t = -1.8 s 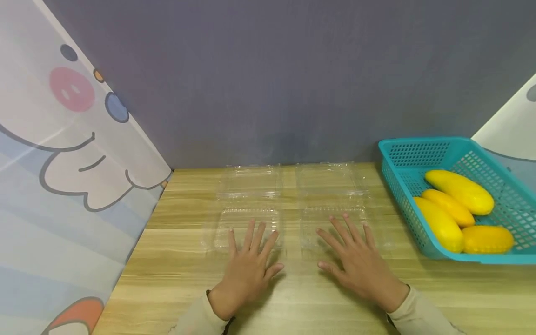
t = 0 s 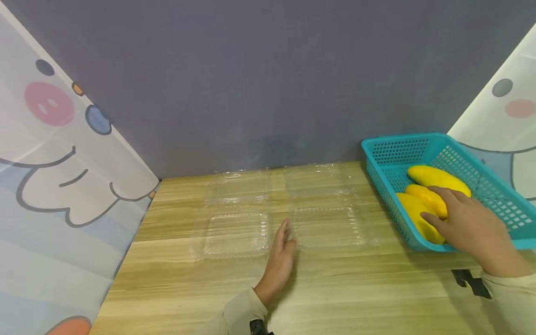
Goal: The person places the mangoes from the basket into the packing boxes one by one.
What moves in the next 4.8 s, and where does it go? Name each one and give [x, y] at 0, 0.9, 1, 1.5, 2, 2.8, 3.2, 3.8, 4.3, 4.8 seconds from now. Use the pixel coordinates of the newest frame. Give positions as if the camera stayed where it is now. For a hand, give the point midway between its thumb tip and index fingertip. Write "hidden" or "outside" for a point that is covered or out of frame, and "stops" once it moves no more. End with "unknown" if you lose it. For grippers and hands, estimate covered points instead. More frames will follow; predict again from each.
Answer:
large yellow mango: [420, 218] [415, 214] [415, 213] [414, 214] [415, 212] [426, 202] [423, 200] [419, 197] [417, 196] [408, 195]
right hand: [431, 204] [423, 211] [424, 210] [423, 206] [428, 210] [445, 204] [443, 201] [437, 198] [433, 196] [425, 199]

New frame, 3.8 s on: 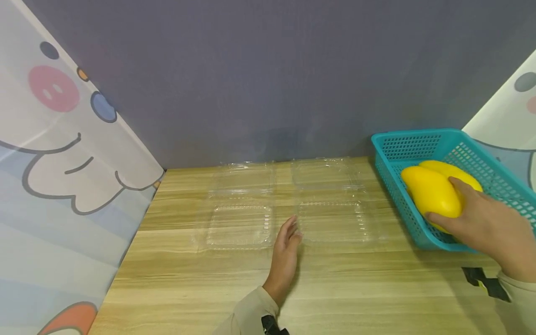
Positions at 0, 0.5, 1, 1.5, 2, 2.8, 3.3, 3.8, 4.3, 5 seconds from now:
large yellow mango: [433, 195] [431, 194] [422, 192] [409, 194] [376, 202] [346, 212] [339, 214] [333, 217] [328, 218] [322, 217]
right hand: [450, 197] [447, 195] [438, 197] [421, 198] [385, 205] [353, 214] [346, 216] [342, 217] [333, 219] [328, 219]

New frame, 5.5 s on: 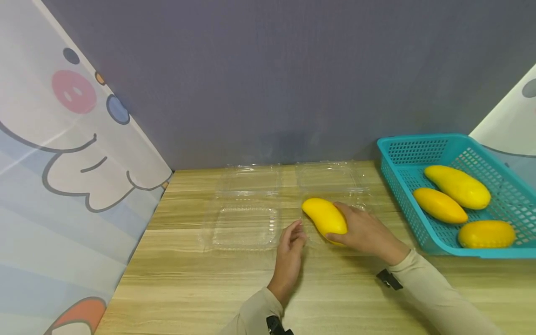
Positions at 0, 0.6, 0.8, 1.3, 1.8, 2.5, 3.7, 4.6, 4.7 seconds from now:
right hand: [333, 221] [339, 219] [338, 220] [338, 220] [358, 214] [427, 189] [449, 202] [445, 208] [444, 208]

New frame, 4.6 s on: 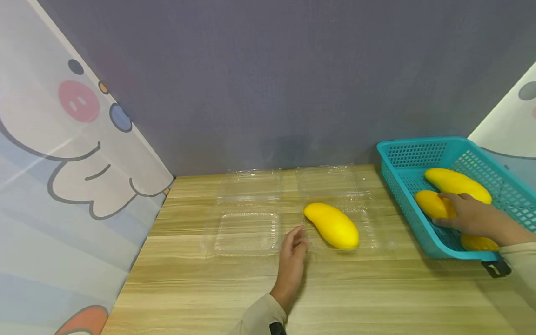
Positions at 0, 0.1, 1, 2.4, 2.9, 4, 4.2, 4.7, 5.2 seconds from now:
small orange-yellow mango: [435, 207] [435, 207] [432, 211] [434, 216] [434, 213] [435, 206] [436, 203] [433, 200] [421, 199]
right hand: [446, 210] [445, 210] [439, 215] [441, 219] [443, 217] [446, 206] [449, 204] [443, 200] [428, 195]

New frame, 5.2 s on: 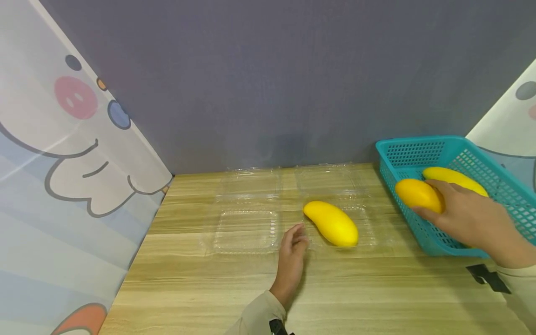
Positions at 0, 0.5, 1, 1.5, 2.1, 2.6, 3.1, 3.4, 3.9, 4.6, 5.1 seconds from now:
small orange-yellow mango: [420, 196] [407, 197] [391, 203] [381, 209] [365, 214] [358, 215] [355, 211] [354, 212] [356, 214] [351, 214] [351, 216]
right hand: [427, 194] [414, 197] [399, 203] [389, 209] [376, 216] [369, 216] [365, 214] [363, 212] [362, 213] [359, 213] [359, 218]

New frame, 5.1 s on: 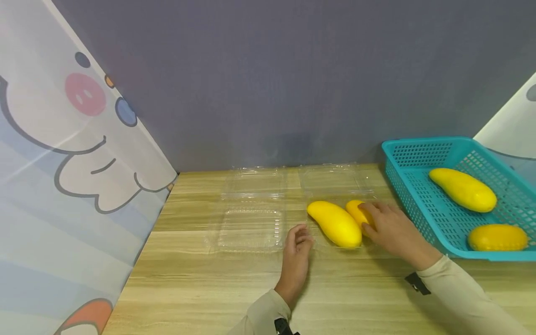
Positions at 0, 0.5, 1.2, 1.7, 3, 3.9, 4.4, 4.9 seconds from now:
small orange-yellow mango: [360, 215] [370, 219] [392, 230] stops
clear plastic clamshell box: [338, 207] [338, 207] [342, 206] [341, 208] [342, 223] [343, 221] [343, 214] [344, 212]
left hand: [310, 234] [309, 234] [304, 210] [303, 207] [300, 216] [302, 238] stops
right hand: [365, 218] [380, 209] [387, 201] [385, 203] [384, 205] [381, 201] [380, 197] [382, 197]

